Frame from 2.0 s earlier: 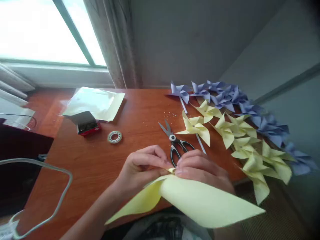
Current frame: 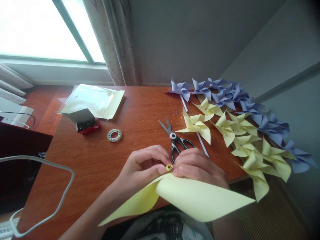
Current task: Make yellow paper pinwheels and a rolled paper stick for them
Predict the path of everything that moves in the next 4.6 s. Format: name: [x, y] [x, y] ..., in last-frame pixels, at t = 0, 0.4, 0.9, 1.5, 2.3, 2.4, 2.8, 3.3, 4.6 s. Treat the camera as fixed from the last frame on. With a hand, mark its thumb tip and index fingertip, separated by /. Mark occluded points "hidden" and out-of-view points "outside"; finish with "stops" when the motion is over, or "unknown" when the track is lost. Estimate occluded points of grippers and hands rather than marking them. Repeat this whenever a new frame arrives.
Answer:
left hand: [169, 170]/[172, 171] [167, 170]/[170, 171] [168, 171]/[171, 170] [167, 169]/[170, 171] [166, 173]/[167, 171] [166, 174]/[167, 172] [167, 178]/[167, 175] stops
right hand: [175, 178]/[172, 177] [173, 177]/[170, 177] [171, 176]/[169, 177] [168, 177]/[168, 178] [165, 179]/[169, 181] [166, 179]/[169, 182] [167, 179]/[169, 183] [168, 180]/[169, 184] [174, 182]/[167, 177]

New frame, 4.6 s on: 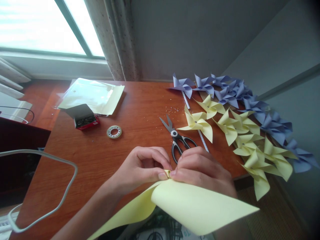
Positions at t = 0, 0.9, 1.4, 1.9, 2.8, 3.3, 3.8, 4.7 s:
yellow paper pinwheel with yellow stick: [164, 192] [166, 191] [166, 185] [166, 153] [182, 132] [172, 120] [156, 116] [163, 115]
left hand: [171, 178]/[170, 175] [171, 177]/[172, 175] [169, 171]/[177, 174] [168, 157]/[169, 149] [171, 154]/[173, 146] [166, 147]/[167, 139] [162, 143]/[164, 141] [166, 147]/[166, 142]
right hand: [175, 182]/[169, 178] [175, 180]/[172, 181] [176, 173]/[175, 177] [173, 153]/[175, 153] [190, 132]/[188, 129] [173, 153]/[173, 140] [168, 155]/[164, 159] [162, 159]/[158, 157]

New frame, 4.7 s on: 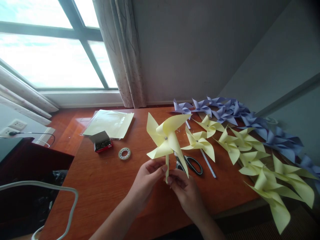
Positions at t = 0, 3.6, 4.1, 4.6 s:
yellow paper pinwheel with yellow stick: [166, 138] hidden hidden [155, 143]

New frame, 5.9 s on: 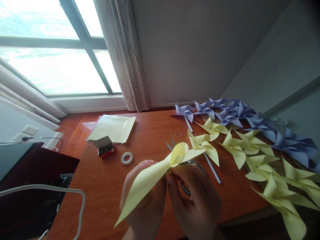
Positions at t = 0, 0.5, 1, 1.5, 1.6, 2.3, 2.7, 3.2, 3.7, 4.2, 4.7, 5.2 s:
yellow paper pinwheel with yellow stick: [167, 165] [168, 164] [168, 163] [167, 165] [167, 166] [169, 164] [168, 165] [168, 168] [172, 168] [173, 169] [171, 166] [167, 158]
left hand: [162, 173]/[148, 163] [162, 173]/[150, 164] [162, 172]/[152, 165] [161, 173]/[150, 163] [162, 174]/[152, 165] [163, 174]/[154, 166] [164, 174]/[154, 167] [163, 175]/[153, 167] [167, 178]/[158, 170] [168, 181]/[160, 171] [165, 175]/[154, 165] [172, 176]/[157, 160]
right hand: [171, 174]/[170, 171] [172, 174]/[169, 175] [172, 173]/[171, 176] [173, 174]/[169, 173] [173, 176]/[169, 174] [173, 175]/[171, 176] [173, 176]/[170, 176] [181, 183]/[177, 180] [177, 179]/[173, 174] [178, 180]/[175, 176] [177, 178]/[177, 171] [181, 180]/[176, 176]

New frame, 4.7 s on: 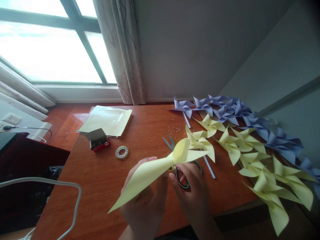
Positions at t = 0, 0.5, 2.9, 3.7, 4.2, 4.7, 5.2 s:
yellow paper pinwheel with yellow stick: [169, 161] [165, 153] hidden hidden [162, 143] [181, 135] [191, 135]
left hand: [163, 171]/[151, 161] [170, 172]/[155, 156] unknown

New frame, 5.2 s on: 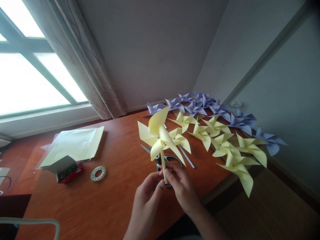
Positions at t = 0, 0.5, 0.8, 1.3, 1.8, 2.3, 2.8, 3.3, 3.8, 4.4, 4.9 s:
yellow paper pinwheel with yellow stick: [160, 139] [158, 140] [145, 139] [134, 139] [135, 138] [136, 139] [156, 139] [170, 134] [187, 131] [198, 157] [195, 160]
yellow paper pinwheel with lavender stick: [177, 139] [177, 139] [177, 139] [174, 139] [171, 135] [172, 135] [164, 141] stops
black-handled scissors: [158, 158] [158, 158] [158, 158] [158, 158] [158, 158] [158, 158] [158, 158] [158, 158] [151, 160] [139, 163] [138, 163]
left hand: [166, 181]/[168, 176] [168, 181]/[169, 176] [161, 178]/[161, 178] [153, 178]/[151, 178] [154, 177]/[152, 179] [154, 178]/[153, 180] [165, 177]/[167, 179] [170, 181]/[174, 172] [167, 184]/[170, 167] [150, 185]/[156, 169] [151, 185]/[156, 169]
right hand: [165, 169]/[159, 169] [165, 171]/[161, 169] [177, 168]/[174, 168] [190, 164]/[189, 164] [187, 159]/[186, 160] [188, 158]/[187, 158] [164, 171]/[162, 170] [178, 161]/[177, 162] [195, 157]/[196, 157] [214, 185]/[214, 185] [212, 187]/[212, 189]

